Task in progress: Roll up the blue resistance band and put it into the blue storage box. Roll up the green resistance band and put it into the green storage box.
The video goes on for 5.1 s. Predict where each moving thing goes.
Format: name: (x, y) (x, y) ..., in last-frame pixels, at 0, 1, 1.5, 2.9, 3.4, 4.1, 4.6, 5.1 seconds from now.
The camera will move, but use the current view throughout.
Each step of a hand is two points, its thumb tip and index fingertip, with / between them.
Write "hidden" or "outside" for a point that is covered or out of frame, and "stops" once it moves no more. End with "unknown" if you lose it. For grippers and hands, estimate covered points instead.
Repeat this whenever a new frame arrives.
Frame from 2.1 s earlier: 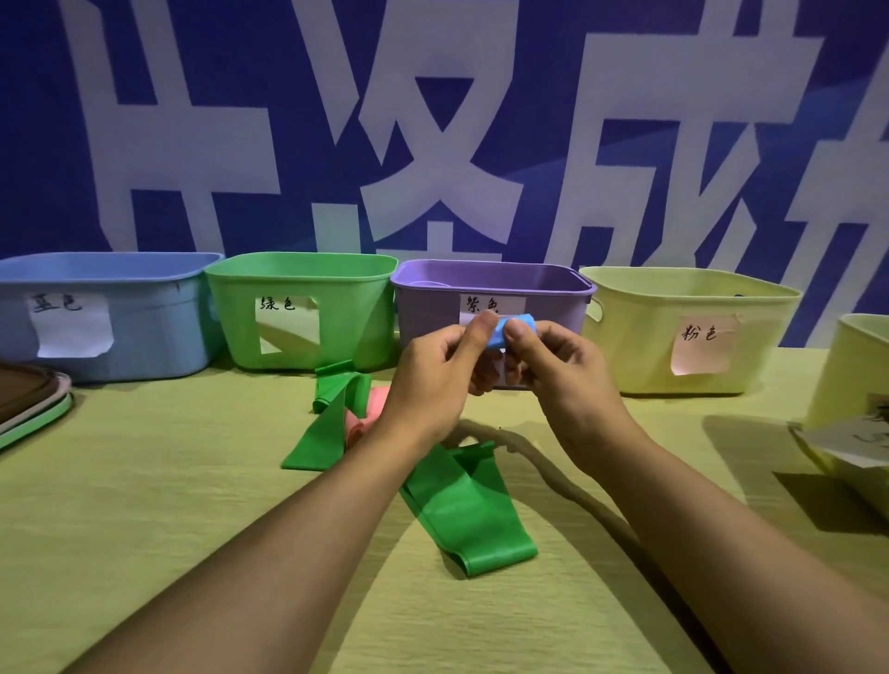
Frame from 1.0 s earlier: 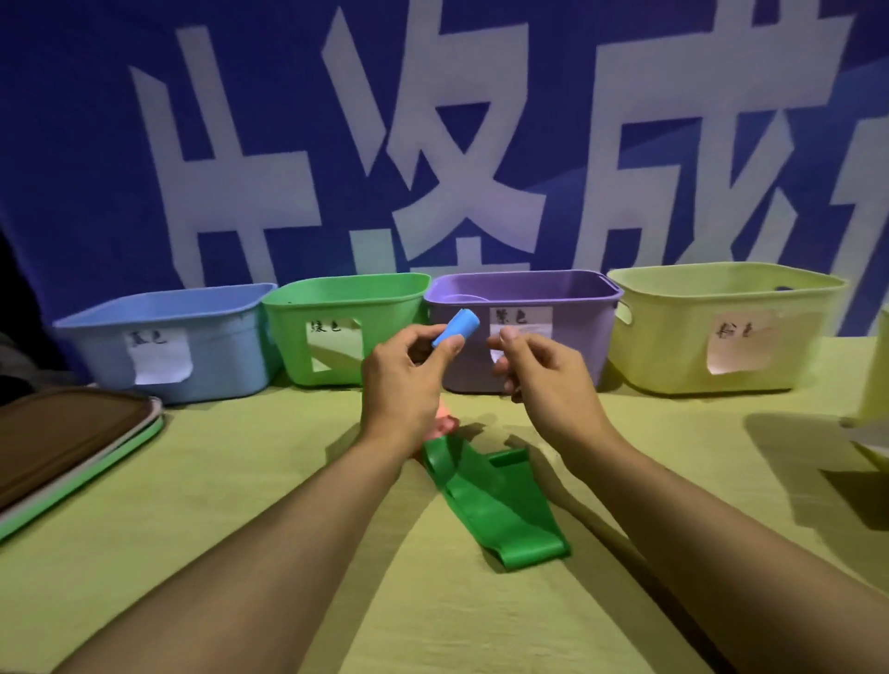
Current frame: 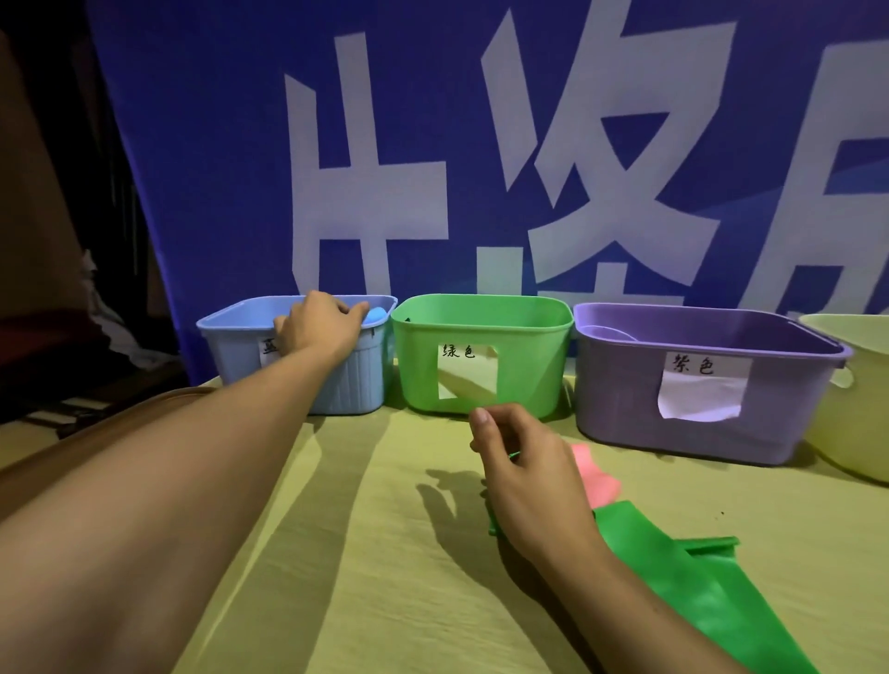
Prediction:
green resistance band: (688, 586) (688, 586) (688, 586) (715, 518) (744, 350) (631, 333) (709, 446) (702, 446)
left hand: (362, 298)/(351, 317) (405, 303)/(406, 311) (625, 449)/(621, 466) (660, 395)/(680, 387) (718, 172)/(734, 176) (508, 231)/(515, 236) (741, 467)/(720, 398) (722, 406)/(720, 401)
right hand: (478, 408)/(468, 415) (513, 391)/(510, 408) (622, 499)/(631, 507) (689, 432)/(665, 421) (676, 452)/(654, 454) (748, 423)/(714, 391) (794, 367)/(671, 402) (806, 366)/(667, 408)

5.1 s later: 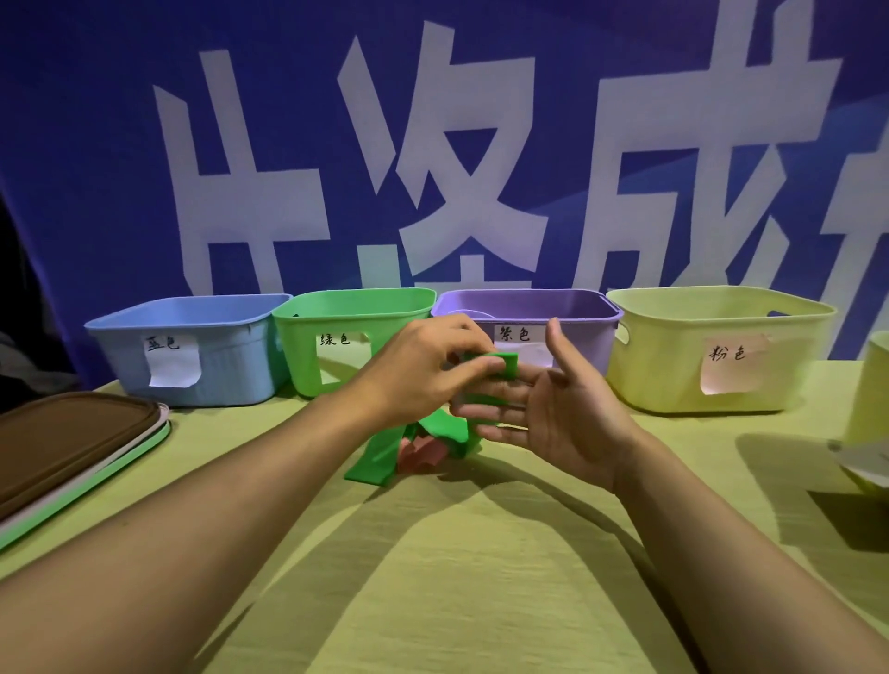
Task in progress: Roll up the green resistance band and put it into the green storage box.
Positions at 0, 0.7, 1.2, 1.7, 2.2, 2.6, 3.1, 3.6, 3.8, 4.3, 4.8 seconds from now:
green resistance band: (475, 389) (480, 319) (460, 377) (472, 394) (478, 438) (477, 449) (477, 443) stops
left hand: (493, 359)/(498, 356) (456, 163)/(463, 178) (453, 213)/(457, 224) (479, 269)/(478, 263) (485, 358)/(486, 343) (486, 380)/(489, 360) (479, 364)/(487, 369) (480, 372)/(480, 356) (476, 372)/(476, 353) (477, 378)/(479, 358) (487, 390)/(486, 360)
right hand: (543, 324)/(466, 366) (469, 425)/(465, 411) (473, 476)/(450, 465) (484, 403)/(482, 382) (512, 362)/(497, 350) (503, 369)/(494, 378) (502, 369)/(494, 366) (502, 372)/(499, 356) (490, 383)/(487, 371) (505, 370)/(492, 367) (505, 369)/(497, 370)

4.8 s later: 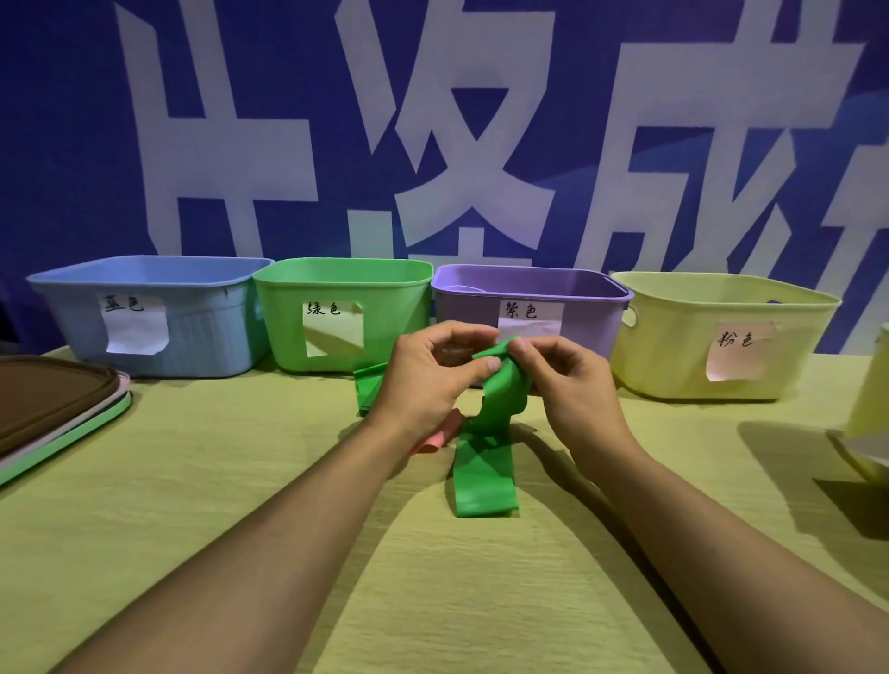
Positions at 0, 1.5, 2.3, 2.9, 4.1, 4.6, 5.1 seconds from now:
left hand: (495, 367)/(495, 334) (495, 350)/(492, 333) (495, 342)/(497, 354) (507, 360)/(505, 360) (499, 346)/(503, 359) (496, 356)/(494, 349) (486, 329)/(498, 374)
right hand: (517, 344)/(509, 345) (509, 354)/(500, 339) (522, 330)/(496, 354) (516, 341)/(507, 343) (517, 332)/(501, 368) (507, 350)/(502, 348) (495, 364)/(495, 348)

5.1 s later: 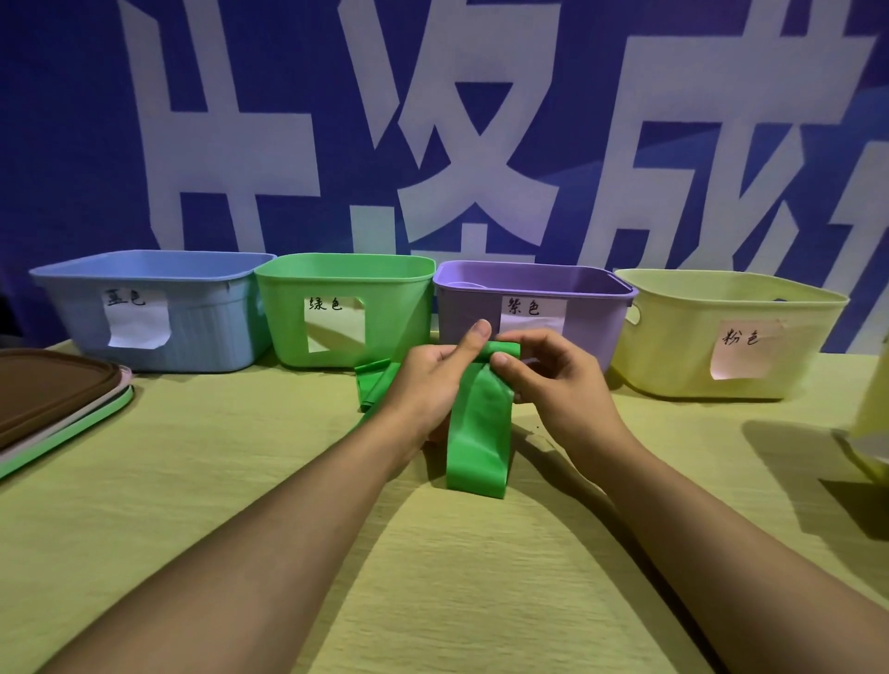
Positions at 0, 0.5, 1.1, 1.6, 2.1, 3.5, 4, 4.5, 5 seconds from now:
green resistance band: (482, 414) (493, 402) (511, 399) (500, 392) (494, 389) (488, 369) (488, 369) (499, 365) (508, 378)
left hand: (488, 325)/(500, 371) (498, 333)/(503, 354) (508, 373)/(506, 349) (497, 326)/(502, 379) (495, 327)/(492, 381) (481, 321)/(481, 347) (481, 315)/(481, 346) (493, 350)/(491, 346) (505, 386)/(502, 357)
right hand: (497, 361)/(497, 344) (534, 321)/(500, 394) (516, 334)/(505, 379) (504, 348)/(493, 368) (501, 362)/(491, 363) (497, 360)/(507, 361) (498, 360)/(503, 361) (507, 361)/(513, 350) (517, 336)/(508, 359)

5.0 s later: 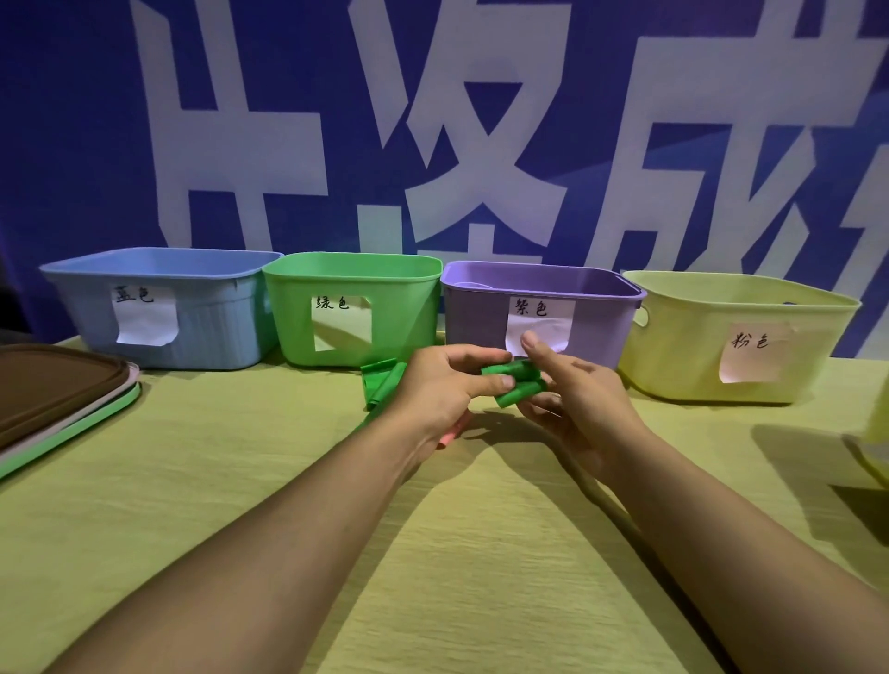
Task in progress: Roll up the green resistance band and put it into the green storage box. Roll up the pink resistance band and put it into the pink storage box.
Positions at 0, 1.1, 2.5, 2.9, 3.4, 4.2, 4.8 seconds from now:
green resistance band: (515, 379) (512, 365) (436, 282) (413, 262) hidden hidden hidden
pink resistance band: (450, 434) (450, 434) (450, 434) (450, 434) (450, 434) (478, 391) (489, 383)
left hand: (512, 386)/(510, 358) (512, 362)/(508, 369) (439, 268)/(441, 274) (428, 254)/(405, 259) (439, 215)/(426, 228) (476, 347)/(477, 348) (492, 324)/(496, 325)
right hand: (526, 337)/(516, 360) (524, 349)/(506, 360) (511, 349)/(502, 361) (506, 354)/(500, 379) (496, 354)/(493, 380) (477, 404)/(488, 407) (488, 363)/(476, 372)

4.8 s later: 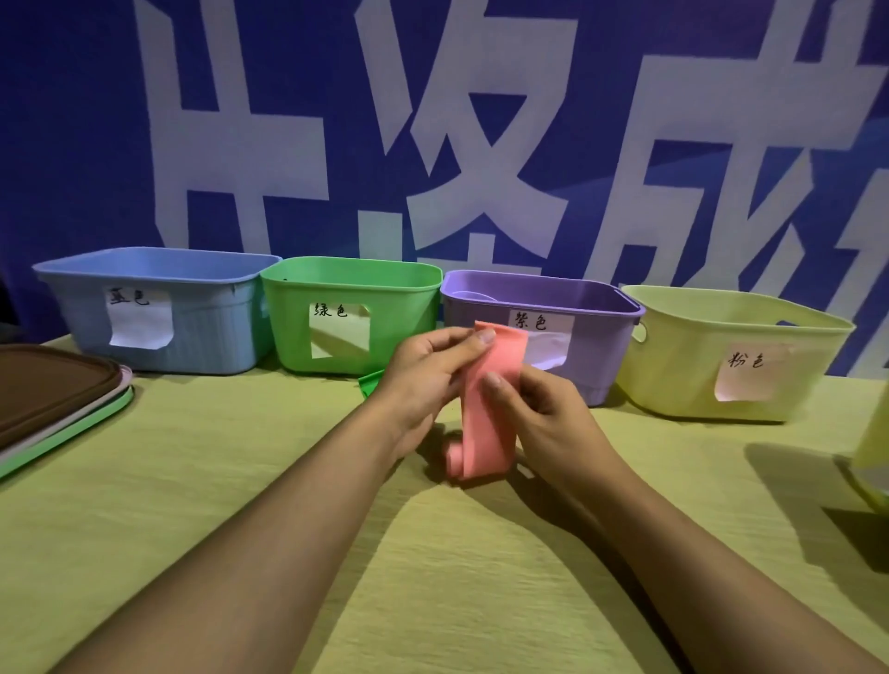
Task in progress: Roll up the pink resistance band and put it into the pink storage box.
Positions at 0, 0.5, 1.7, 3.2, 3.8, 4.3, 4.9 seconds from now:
pink resistance band: (489, 403) (451, 366) (438, 437) (473, 368) (472, 452) (481, 460) (501, 462)
left hand: (492, 339)/(496, 340) (421, 275)/(423, 277) (445, 309)/(425, 290) (367, 238)/(365, 242) (485, 311)/(482, 297) (507, 336)/(507, 313) (499, 346)/(508, 318)
right hand: (487, 378)/(475, 387) (449, 435)/(446, 419) (491, 417)/(481, 388) (479, 399)/(476, 396) (471, 457)/(480, 448) (511, 366)/(503, 353) (522, 350)/(521, 326)

